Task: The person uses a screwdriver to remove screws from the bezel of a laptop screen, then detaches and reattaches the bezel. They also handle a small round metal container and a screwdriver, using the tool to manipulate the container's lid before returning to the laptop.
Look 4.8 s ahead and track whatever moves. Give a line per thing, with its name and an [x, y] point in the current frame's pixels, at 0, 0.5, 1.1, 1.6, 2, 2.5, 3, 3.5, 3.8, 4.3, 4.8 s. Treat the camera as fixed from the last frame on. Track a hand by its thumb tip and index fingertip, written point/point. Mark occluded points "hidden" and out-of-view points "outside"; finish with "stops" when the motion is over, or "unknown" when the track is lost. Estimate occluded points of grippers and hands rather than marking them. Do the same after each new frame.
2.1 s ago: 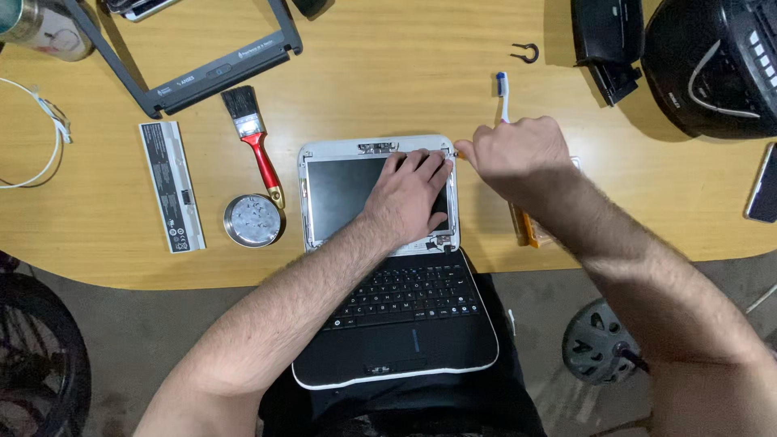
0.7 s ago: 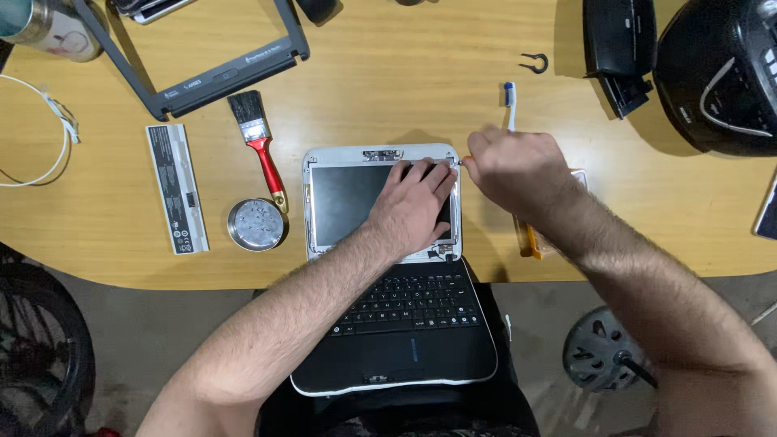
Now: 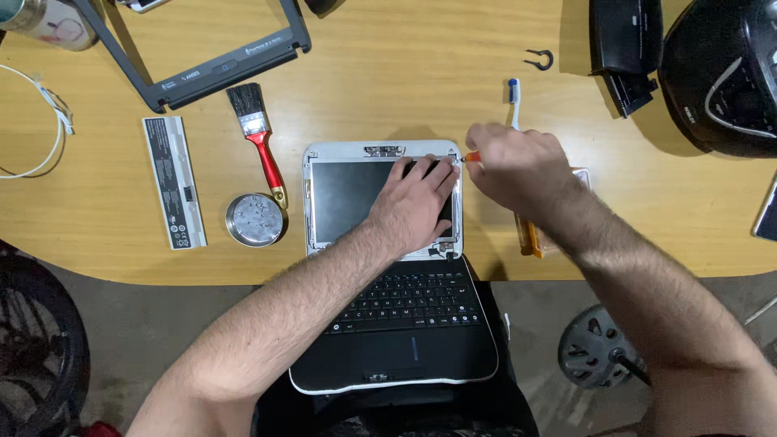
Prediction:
orange-handled screwdriver: [474, 157] [470, 157] [466, 200] [308, 199] [294, 188] [292, 187] [310, 181] [501, 206] [513, 223] stops
small round metal container: [255, 220] [255, 220] [255, 220] [258, 221] [273, 217] [275, 215] [272, 214] [258, 213] stops
left hand: [448, 221]/[454, 171] [446, 221]/[453, 173] [327, 257]/[325, 257] [284, 240]/[204, 221] [287, 236]/[220, 212] [289, 232]/[226, 208] [286, 230]/[225, 206] [288, 237]/[258, 221] [412, 258]/[416, 239] [443, 252]/[458, 235] [443, 249]/[457, 235]
right hand: [481, 157]/[481, 147] [486, 150]/[487, 164] [444, 206]/[452, 201] [293, 218]/[298, 198] [281, 201]/[286, 185] [281, 200]/[284, 185] [295, 195]/[300, 180] [483, 208]/[493, 198] [495, 220]/[512, 214] stops

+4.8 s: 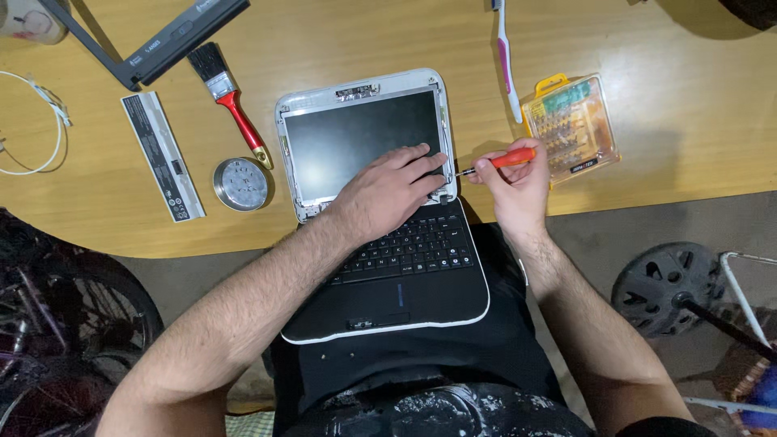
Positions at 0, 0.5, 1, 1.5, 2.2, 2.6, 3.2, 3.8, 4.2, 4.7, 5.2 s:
orange-handled screwdriver: [504, 160] [504, 161] [506, 164] [498, 169] [475, 173] [459, 175] hidden hidden [454, 178] stops
right hand: [481, 161]/[510, 149] [480, 160]/[510, 148] [482, 163]/[512, 152] [472, 170]/[504, 160] [460, 179]/[454, 166] [460, 174]/[476, 174] [461, 176]/[483, 178] [459, 177]/[485, 177] [456, 175]/[466, 172] [468, 168]/[487, 181] [471, 171]/[471, 172]

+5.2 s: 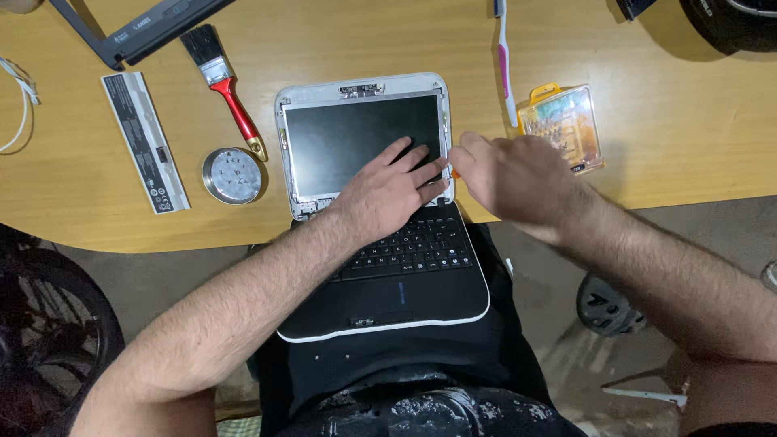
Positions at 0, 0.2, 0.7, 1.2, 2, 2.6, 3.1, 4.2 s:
orange-handled screwdriver: [456, 174] [457, 175] [457, 179] [459, 176] [453, 182] [452, 181] [461, 181] [246, 154]
left hand: [431, 194]/[441, 184] [431, 194]/[441, 183] [426, 195]/[441, 186] [426, 194]/[442, 185] [424, 201]/[437, 191] [419, 201]/[435, 191] [404, 208]/[434, 193] [251, 201]/[177, 179]
right hand: [472, 171]/[472, 172] [476, 181]/[477, 183] [458, 179]/[473, 179] [465, 176]/[473, 178] [461, 183]/[471, 189] [458, 179]/[469, 184] [456, 185]/[473, 176] [241, 169]/[239, 147]

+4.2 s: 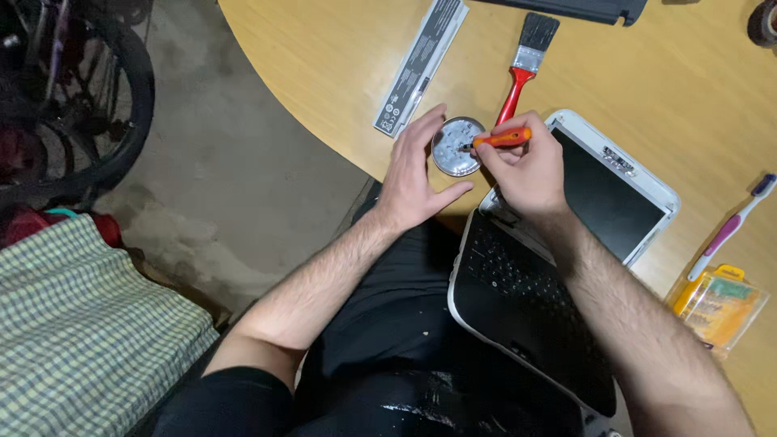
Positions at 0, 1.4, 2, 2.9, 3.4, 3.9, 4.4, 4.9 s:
orange-handled screwdriver: [500, 140] [528, 127] [540, 142] [526, 142] [541, 132] [539, 129] [531, 126] [507, 130]
left hand: [473, 178]/[444, 117] [471, 163]/[464, 132] [458, 154]/[454, 153] [428, 141]/[439, 131] [440, 151]/[437, 120] [474, 176]/[449, 114] stops
right hand: [484, 146]/[499, 129] [509, 124]/[527, 118] [519, 142]/[538, 132] [505, 148]/[530, 127] [523, 131]/[546, 121] [523, 130]/[547, 119] [516, 127]/[542, 116] [492, 131]/[515, 119]

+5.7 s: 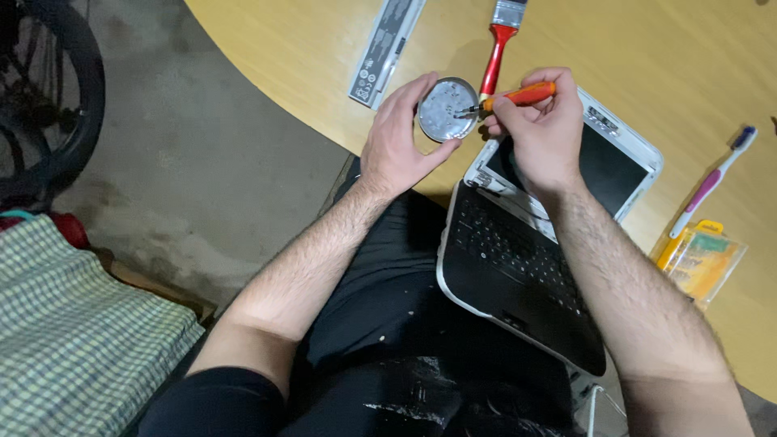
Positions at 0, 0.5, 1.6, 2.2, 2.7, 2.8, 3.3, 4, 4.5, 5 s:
orange-handled screwdriver: [516, 97] [508, 105] [513, 100] [515, 102] [504, 107] [506, 105] [503, 107] [602, 100] [619, 68] [601, 66]
small round metal container: [448, 109] [450, 109] [452, 112] [453, 111] [452, 111] [453, 111] [452, 110] [449, 102] [445, 93] [428, 90]
left hand: [457, 141]/[429, 75] [455, 130]/[452, 116] [444, 121]/[444, 120] [446, 124]/[441, 118] [448, 122]/[444, 118] [447, 121]/[443, 119] [446, 122]/[444, 120] [462, 136]/[436, 77] [512, 124]/[513, 98] [516, 122]/[508, 82]
right hand: [495, 99]/[526, 85] [489, 104]/[513, 92] [499, 97]/[518, 93] [499, 93]/[524, 89] [488, 98]/[510, 91] [489, 98]/[512, 91] [484, 101]/[507, 94] [581, 94]/[621, 82] [593, 71]/[604, 64] [578, 68]/[593, 64]

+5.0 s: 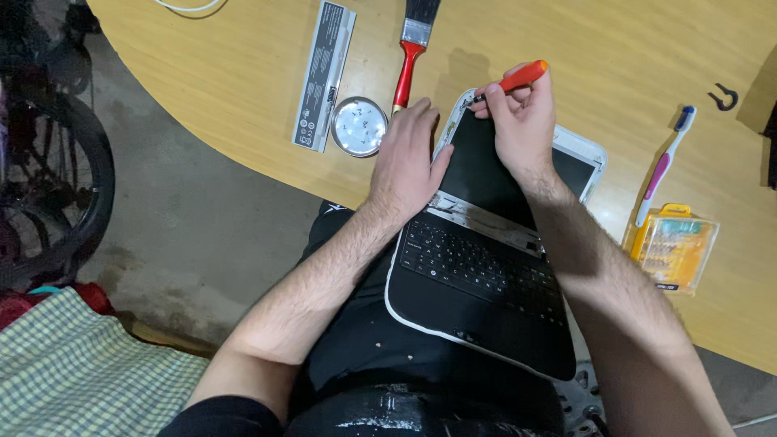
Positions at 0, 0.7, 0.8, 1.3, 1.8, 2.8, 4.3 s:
orange-handled screwdriver: [514, 80] [506, 87] [503, 88] [480, 92] [477, 95] [470, 101] hidden
left hand: [449, 142]/[435, 108] [456, 124]/[457, 112] [457, 125]/[457, 116] [455, 129]/[459, 117] stops
right hand: [493, 85]/[506, 79] [483, 94]/[498, 86] [478, 96]/[493, 87] [470, 101]/[503, 90] [465, 95]/[516, 112] [469, 104]/[497, 91] [474, 88]/[497, 91]

